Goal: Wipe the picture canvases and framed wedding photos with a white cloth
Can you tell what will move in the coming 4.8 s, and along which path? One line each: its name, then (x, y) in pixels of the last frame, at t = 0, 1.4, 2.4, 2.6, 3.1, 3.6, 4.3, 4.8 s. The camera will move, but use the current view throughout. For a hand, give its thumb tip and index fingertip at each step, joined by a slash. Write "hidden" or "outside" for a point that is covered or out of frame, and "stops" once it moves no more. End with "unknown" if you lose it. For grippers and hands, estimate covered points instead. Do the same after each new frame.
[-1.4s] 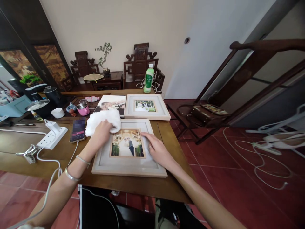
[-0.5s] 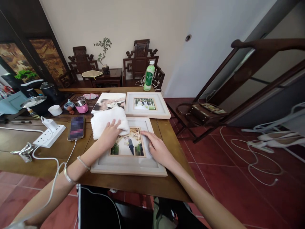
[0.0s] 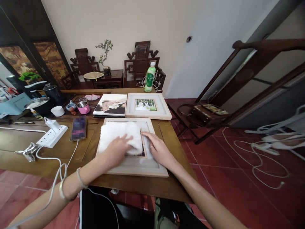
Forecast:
white cloth: (120, 137) (130, 133) (124, 143) (115, 135) (136, 117) (117, 120) (114, 146) (100, 134)
left hand: (120, 151)/(133, 151) (139, 151)/(146, 147) (130, 161)/(136, 160) (119, 149)/(127, 149) (136, 129)/(143, 127) (119, 130)/(126, 128) (114, 162)/(129, 154) (100, 148)/(111, 145)
right hand: (153, 146)/(141, 134) (152, 137)/(148, 126) (152, 145)/(140, 137) (153, 147)/(140, 137) stops

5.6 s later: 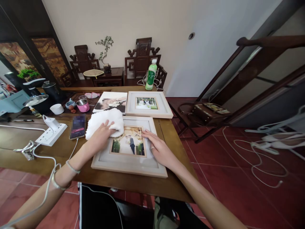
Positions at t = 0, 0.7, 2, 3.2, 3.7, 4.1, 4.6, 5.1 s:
white cloth: (105, 123) (133, 160) (115, 118) (111, 129) (117, 134) (118, 132) (126, 128) (131, 138)
left hand: (102, 137)/(117, 131) (141, 185)/(148, 178) (115, 128)/(121, 128) (109, 144)/(122, 139) (117, 149)/(129, 144) (120, 148)/(130, 145) (131, 144)/(139, 138) (135, 160)/(143, 154)
right hand: (155, 148)/(140, 136) (152, 145)/(140, 135) (155, 149)/(141, 137) (154, 148)/(140, 137) (155, 149)/(141, 137) (155, 148)/(141, 136) (153, 145)/(144, 131) (155, 146)/(146, 128)

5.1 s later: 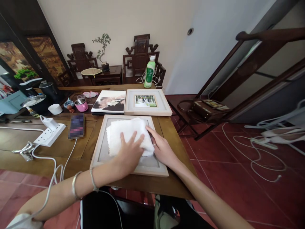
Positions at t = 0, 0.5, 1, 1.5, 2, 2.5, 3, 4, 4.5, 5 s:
white cloth: (129, 137) (131, 154) (107, 155) (124, 119) (113, 117) (95, 141) (100, 133) (95, 149) (109, 132) (117, 132)
left hand: (134, 159)/(142, 153) (139, 182)/(148, 174) (112, 176)/(121, 172) (118, 135)/(132, 129) (116, 128)/(124, 127) (95, 157)/(107, 155) (102, 151)/(115, 142) (103, 162)/(110, 163) (114, 148)/(120, 144) (120, 148)/(129, 143)
right hand: (154, 144)/(145, 127) (152, 141)/(142, 130) stops

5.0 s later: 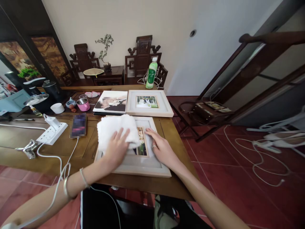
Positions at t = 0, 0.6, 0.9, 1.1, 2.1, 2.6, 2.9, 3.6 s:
white cloth: (118, 132) (129, 165) (124, 130) (124, 123) (133, 137) (113, 130) (135, 123) (120, 152)
left hand: (121, 148)/(130, 143) (135, 188)/(141, 179) (127, 145)/(138, 142) (127, 138)/(136, 135) (140, 159)/(148, 153) (121, 146)/(129, 140) (138, 136)/(148, 131) (129, 173)/(135, 163)

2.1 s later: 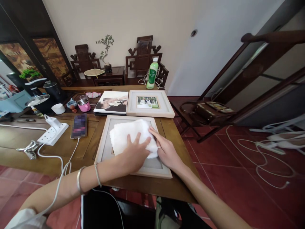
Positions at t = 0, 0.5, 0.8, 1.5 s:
white cloth: (133, 137) (113, 130) (135, 124) (121, 153)
left hand: (141, 160)/(149, 154) (122, 146)/(130, 140) (139, 136)/(149, 132) (130, 175)/(136, 164)
right hand: (155, 144)/(147, 129) (154, 145)/(144, 134) stops

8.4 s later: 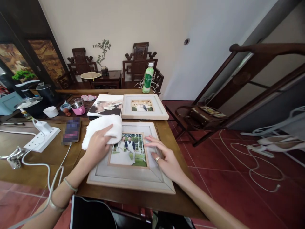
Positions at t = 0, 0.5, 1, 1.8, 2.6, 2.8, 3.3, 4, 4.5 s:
white cloth: (102, 130) (106, 124) (103, 148) (101, 135) (102, 124) (105, 131) (118, 151) (115, 138) (113, 147)
left hand: (106, 140)/(113, 138) (110, 132)/(117, 127) (107, 165)/(119, 160) (106, 149)/(115, 144) (109, 133)/(115, 127) (111, 144)/(120, 140) (126, 173)/(135, 166) (119, 155)/(130, 150) (120, 163)/(130, 156)
right hand: (152, 154)/(145, 147) (154, 153)/(146, 148) (154, 153)/(146, 148) (150, 151)/(142, 139) (152, 151)/(141, 142) stops

